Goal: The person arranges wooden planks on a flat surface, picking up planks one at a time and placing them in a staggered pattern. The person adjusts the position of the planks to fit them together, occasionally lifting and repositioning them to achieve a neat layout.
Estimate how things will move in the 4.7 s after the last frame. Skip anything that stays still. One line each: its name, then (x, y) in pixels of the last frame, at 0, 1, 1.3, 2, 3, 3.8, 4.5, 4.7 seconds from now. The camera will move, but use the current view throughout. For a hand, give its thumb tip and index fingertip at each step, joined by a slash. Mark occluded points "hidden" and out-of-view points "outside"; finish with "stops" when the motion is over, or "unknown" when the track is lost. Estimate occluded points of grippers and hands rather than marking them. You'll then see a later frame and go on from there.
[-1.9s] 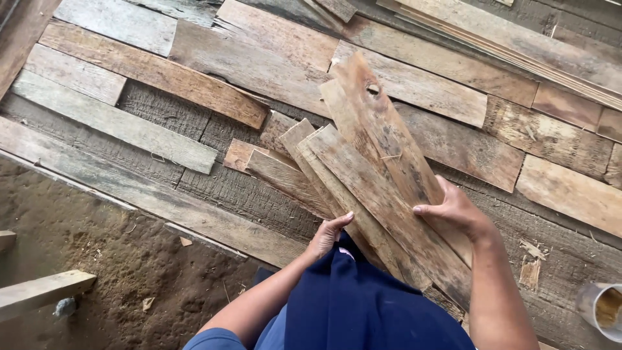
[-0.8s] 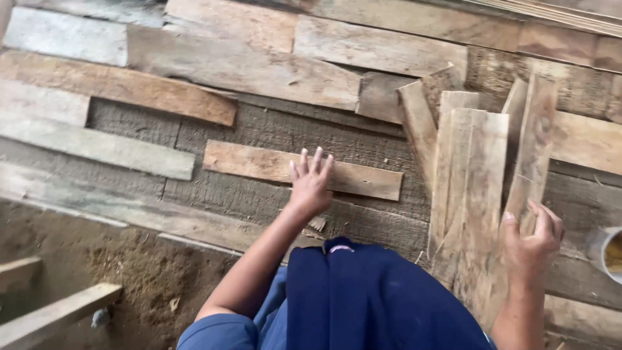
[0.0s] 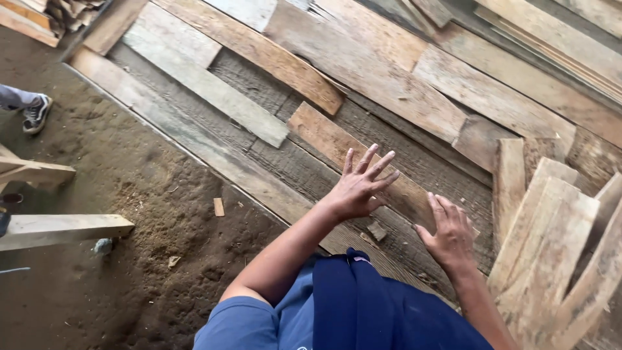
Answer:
short orange-brown plank: (377, 173) (285, 104) (285, 102) (281, 94) (278, 90) stops
left hand: (381, 205)/(399, 176) (218, 82)/(205, 64) (225, 75)/(215, 61) (228, 74)/(217, 60) (215, 96)/(192, 82) (218, 94)/(196, 77) (218, 96)/(196, 82) (218, 98)/(197, 86)
right hand: (417, 229)/(430, 195) (326, 159)/(338, 130) (323, 158)/(332, 128) (320, 150)/(328, 124) (275, 144)/(280, 123) (276, 138)/(281, 119) stops

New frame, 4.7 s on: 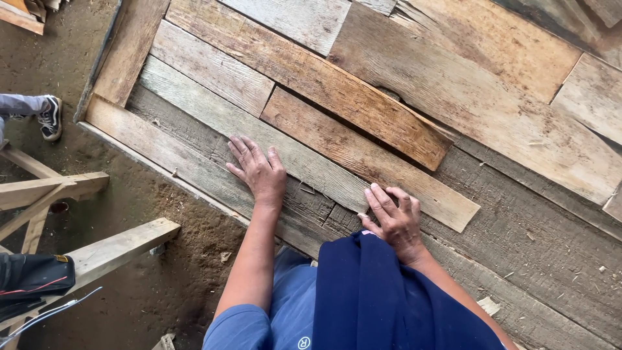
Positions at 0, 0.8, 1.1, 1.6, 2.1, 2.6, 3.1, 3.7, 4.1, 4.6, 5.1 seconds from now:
left hand: (274, 150)/(245, 136) (274, 147)/(245, 134) (274, 148)/(262, 125) (273, 157)/(270, 124) (272, 157)/(268, 124) (270, 154)/(268, 124) (272, 154)/(270, 124) (271, 154)/(268, 122) (273, 151)/(267, 119) (322, 184)/(320, 159) (517, 339)/(553, 341)
right hand: (362, 212)/(366, 192) (362, 212)/(368, 190) (412, 216)/(428, 190) (421, 213)/(438, 192) (421, 212)/(438, 192) (421, 211)/(436, 191) (421, 212)/(437, 190) (421, 209)/(435, 189) (427, 213)/(443, 194) (543, 273)/(561, 267) outside

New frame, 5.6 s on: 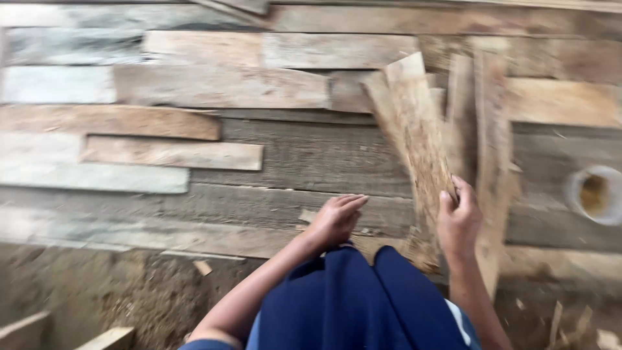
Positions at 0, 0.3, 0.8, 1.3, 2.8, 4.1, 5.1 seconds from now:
white and brown mottled plank: (428, 151) (316, 164) (279, 134) (275, 137) (312, 134) (310, 134) (317, 131)
left hand: (360, 213)/(368, 201) (314, 166)/(321, 172) (268, 148)/(262, 142) (264, 148)/(268, 149) (227, 148)/(223, 128) (244, 139)/(224, 127) (217, 141)/(216, 127)
right hand: (445, 193)/(454, 177) (334, 184)/(326, 177) (314, 165)/(311, 139) (382, 138)/(380, 118) (347, 159)/(336, 132) (411, 151)/(412, 135) (404, 144)/(411, 138)

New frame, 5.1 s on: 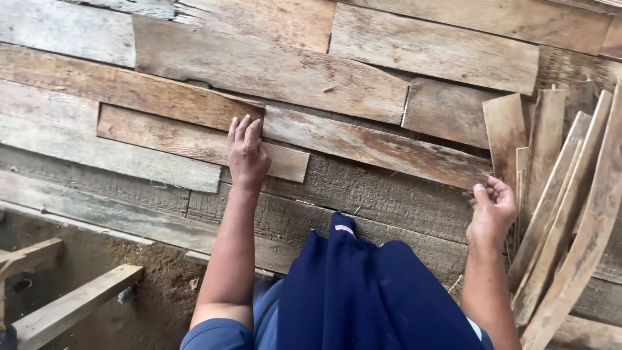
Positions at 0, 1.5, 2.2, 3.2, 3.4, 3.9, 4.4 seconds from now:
left hand: (256, 139)/(257, 120) (273, 137)/(266, 119) (258, 179)/(251, 167) (265, 183)/(253, 167) stops
right hand: (478, 185)/(488, 179) (477, 178)/(487, 173) (329, 193)/(327, 179) (300, 180)/(307, 148) stops

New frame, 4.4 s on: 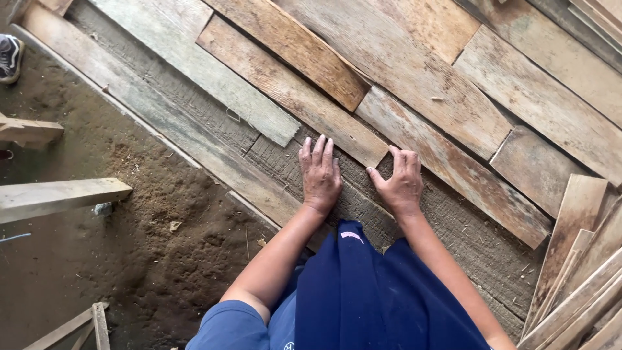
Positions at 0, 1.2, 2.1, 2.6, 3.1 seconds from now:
pale grey-green plank: (192, 64) (194, 59) (228, 86) stops
left hand: (336, 162)/(331, 140) (292, 153)/(267, 131) (293, 155)/(263, 134) (351, 179)/(344, 148) (415, 243)/(420, 221)
right hand: (370, 172)/(392, 147) (370, 171)/(392, 148) (310, 179)/(306, 158) (425, 211)/(435, 197) (437, 266)/(447, 250)

